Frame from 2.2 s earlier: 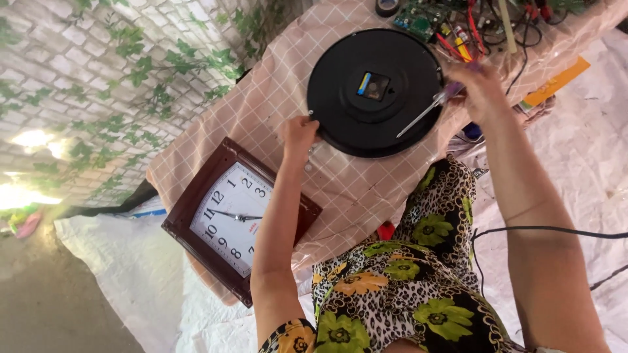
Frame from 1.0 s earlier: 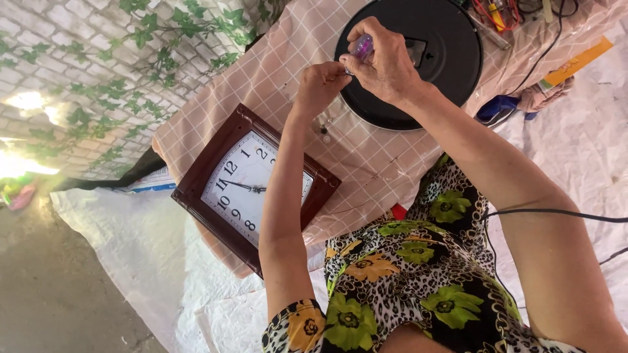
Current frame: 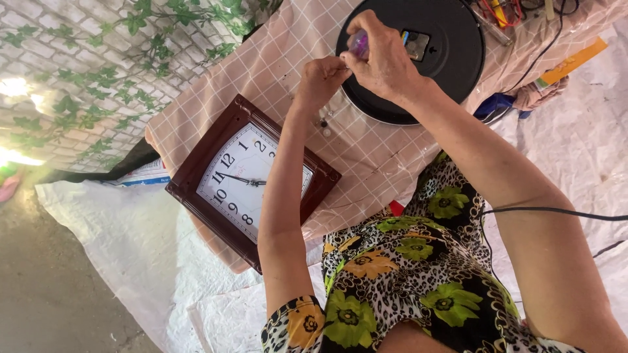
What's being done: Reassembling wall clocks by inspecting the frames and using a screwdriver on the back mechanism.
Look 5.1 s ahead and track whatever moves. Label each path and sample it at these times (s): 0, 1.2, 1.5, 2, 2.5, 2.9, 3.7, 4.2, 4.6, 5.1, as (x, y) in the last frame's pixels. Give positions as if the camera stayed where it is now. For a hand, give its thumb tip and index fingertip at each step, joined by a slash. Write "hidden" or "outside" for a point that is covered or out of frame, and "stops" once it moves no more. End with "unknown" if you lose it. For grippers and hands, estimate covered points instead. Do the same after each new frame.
screwdriver with clear purple handle: (358, 46) (462, 97) (470, 109) (487, 100) (521, 56) (516, 37) (508, 24) (511, 32) (509, 35) (507, 36)
left hand: (348, 74)/(348, 68) (335, 89)/(340, 84) (339, 88)/(341, 87) (336, 80)/(335, 82) (336, 81)/(336, 79) (336, 81)/(337, 78) (330, 86)/(332, 83) (332, 86)/(333, 77) (329, 83)/(330, 85) (331, 81)/(328, 78)
right hand: (345, 55)/(353, 33) (469, 99)/(488, 84) (475, 107)/(493, 103) (506, 101)/(513, 101) (541, 60)/(565, 77) (535, 37)/(537, 47) (535, 29)/(535, 30) (515, 38)/(526, 34) (508, 52)/(530, 36) (510, 68)/(524, 41)

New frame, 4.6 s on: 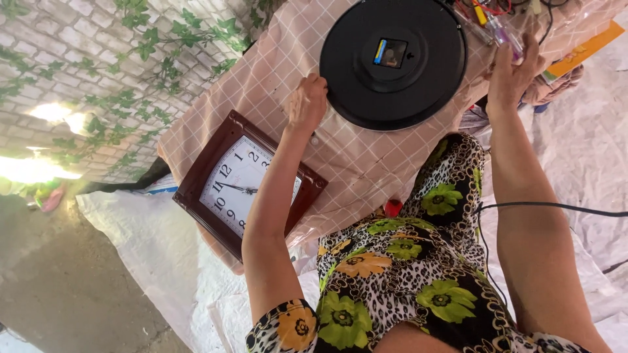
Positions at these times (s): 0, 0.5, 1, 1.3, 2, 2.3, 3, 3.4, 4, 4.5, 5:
right hand: (503, 44)/(526, 27) (509, 60)/(521, 32) (502, 42)/(510, 31) (502, 44)/(520, 22) (453, 124)/(459, 119) (443, 137)/(450, 127) (450, 52)/(461, 36) (452, 49)/(459, 32) stops

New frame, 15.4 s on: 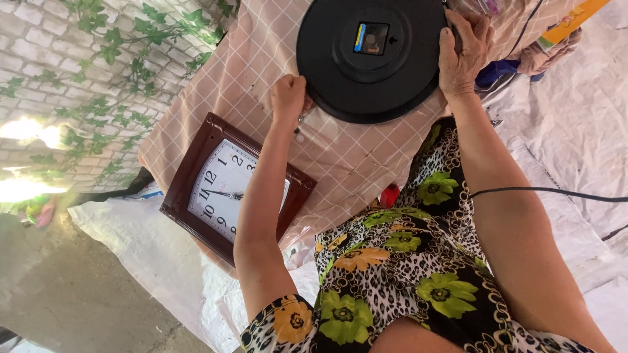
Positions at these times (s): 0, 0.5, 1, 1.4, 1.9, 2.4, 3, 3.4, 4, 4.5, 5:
round black wall clock: (371, 51) (372, 51) (373, 49) (375, 48) (372, 48) (374, 57) (381, 71) (383, 67) (373, 46) (372, 59) (369, 53)
screwdriver with clear purple handle: (489, 6) (489, 6) (489, 6) (489, 6) (489, 6) (489, 6) (489, 6) (489, 6) (489, 6) (489, 6) outside
left hand: (301, 82)/(304, 88) (294, 102)/(292, 111) (288, 97)/(289, 98) (302, 61)/(295, 53) (297, 68)/(299, 62) (305, 86)/(299, 71) (303, 92)/(300, 75) (310, 51)/(311, 45) (295, 73)/(298, 68) (301, 89)/(299, 76) (354, 93)/(307, 83)
right hand: (442, 28)/(444, 13) (441, 30)/(445, 12) (440, 29)/(444, 12) (441, 33)/(447, 14) (440, 47)/(447, 31) (440, 52)/(446, 33) (446, 57)/(452, 30) (439, 82)/(459, 55) (438, 25)/outside (473, 6)/outside outside

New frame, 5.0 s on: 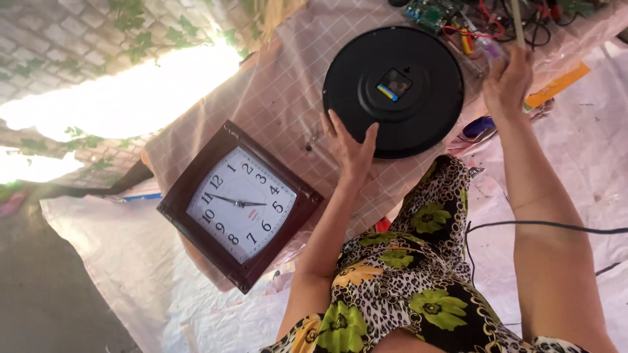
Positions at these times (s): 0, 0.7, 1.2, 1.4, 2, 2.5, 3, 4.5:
screwdriver with clear purple handle: (485, 44) (436, 59) (324, 93) (320, 91) (322, 87) (323, 89) (324, 86) (324, 83)
left hand: (376, 125)/(332, 110) (368, 121)/(332, 109) (371, 120)/(333, 107) (371, 119)/(334, 106) (370, 119)/(335, 105) (369, 119)/(335, 105) (368, 119)/(335, 104) (344, 77)/(345, 51)
right hand: (502, 56)/(502, 47) (497, 37)/(492, 29) (358, 66)/(353, 63) (356, 66)/(349, 63) (356, 63)/(350, 61) (356, 62)/(350, 61) (357, 59)/(352, 57) (348, 62)/(344, 49)

